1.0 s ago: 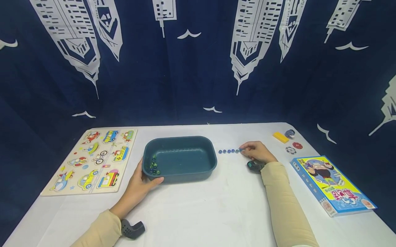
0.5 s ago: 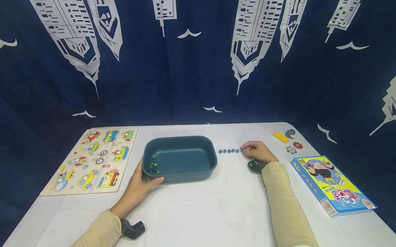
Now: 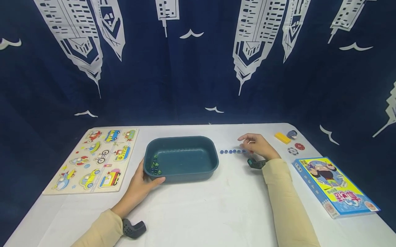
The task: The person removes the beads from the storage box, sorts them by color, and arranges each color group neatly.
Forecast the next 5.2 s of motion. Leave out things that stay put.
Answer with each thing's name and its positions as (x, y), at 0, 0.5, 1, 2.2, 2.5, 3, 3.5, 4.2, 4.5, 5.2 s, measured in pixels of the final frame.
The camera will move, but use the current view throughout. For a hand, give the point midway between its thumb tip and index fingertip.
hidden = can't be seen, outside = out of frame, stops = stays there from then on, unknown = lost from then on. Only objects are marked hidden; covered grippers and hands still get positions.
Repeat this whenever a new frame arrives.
green glass bead: hidden hidden hidden (172, 169) (188, 159) (220, 147) (223, 158) stops
right hand: (244, 144) (200, 155) (179, 173) (178, 170) (194, 159) (224, 149) (229, 159) (228, 156) (221, 147) (174, 167)

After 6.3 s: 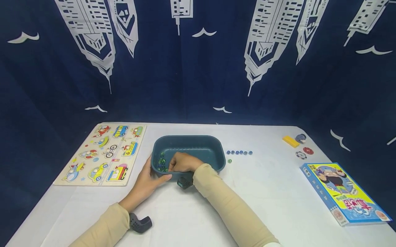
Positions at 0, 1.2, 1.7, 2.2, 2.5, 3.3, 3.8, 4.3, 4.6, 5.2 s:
blue glass bead: hidden (236, 139) (256, 148) (255, 152) stops
right hand: (174, 174) (240, 141) (261, 148) (261, 152) (262, 150) (232, 141) (188, 162) (179, 173) (181, 171) (201, 156)

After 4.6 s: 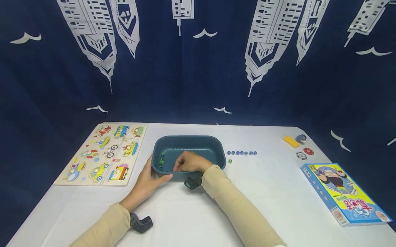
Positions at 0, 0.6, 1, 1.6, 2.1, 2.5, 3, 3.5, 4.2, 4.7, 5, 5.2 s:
green glass bead: hidden (196, 156) (230, 149) (236, 160) stops
green glass bead: hidden hidden hidden hidden hidden hidden hidden hidden hidden (192, 161) (221, 154) (232, 154)
right hand: (181, 172) (202, 157) (235, 150) (241, 160) (240, 161) (236, 151) (195, 156) (181, 173) (185, 172) (198, 161) (226, 155) (237, 155)

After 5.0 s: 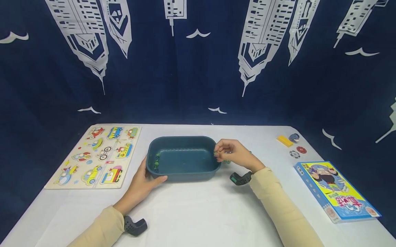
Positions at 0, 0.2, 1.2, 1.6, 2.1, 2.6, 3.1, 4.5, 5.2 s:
green glass bead: (216, 154) (226, 154) (234, 162) stops
blue glass bead: hidden hidden hidden hidden hidden hidden hidden (210, 148) (255, 144)
right hand: (221, 154) (232, 154) (239, 163) (238, 161) (230, 149) (191, 156) (174, 171) (215, 150) (260, 145)

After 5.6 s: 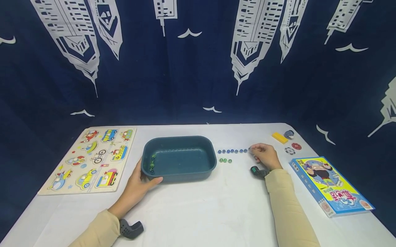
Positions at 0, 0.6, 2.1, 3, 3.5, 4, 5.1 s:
blue glass bead: hidden hidden hidden (158, 170) (191, 157) (229, 138) (254, 150)
right hand: (255, 150) (256, 149) (167, 172) (165, 171) (196, 159) (232, 139) (260, 150)

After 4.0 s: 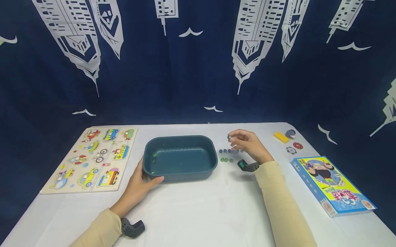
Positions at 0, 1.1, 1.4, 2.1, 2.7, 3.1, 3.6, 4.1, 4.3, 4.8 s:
blue glass bead: (230, 137) (255, 149) (255, 149) (254, 150) (254, 150) (254, 150) (254, 150) (254, 150) (254, 150) hidden
green glass bead: hidden hidden hidden hidden hidden hidden hidden (177, 165) (189, 159) (229, 151)
right hand: (233, 139) (261, 150) (260, 150) (242, 135) (183, 166) (168, 174) (173, 176) (180, 166) (194, 160) (232, 151)

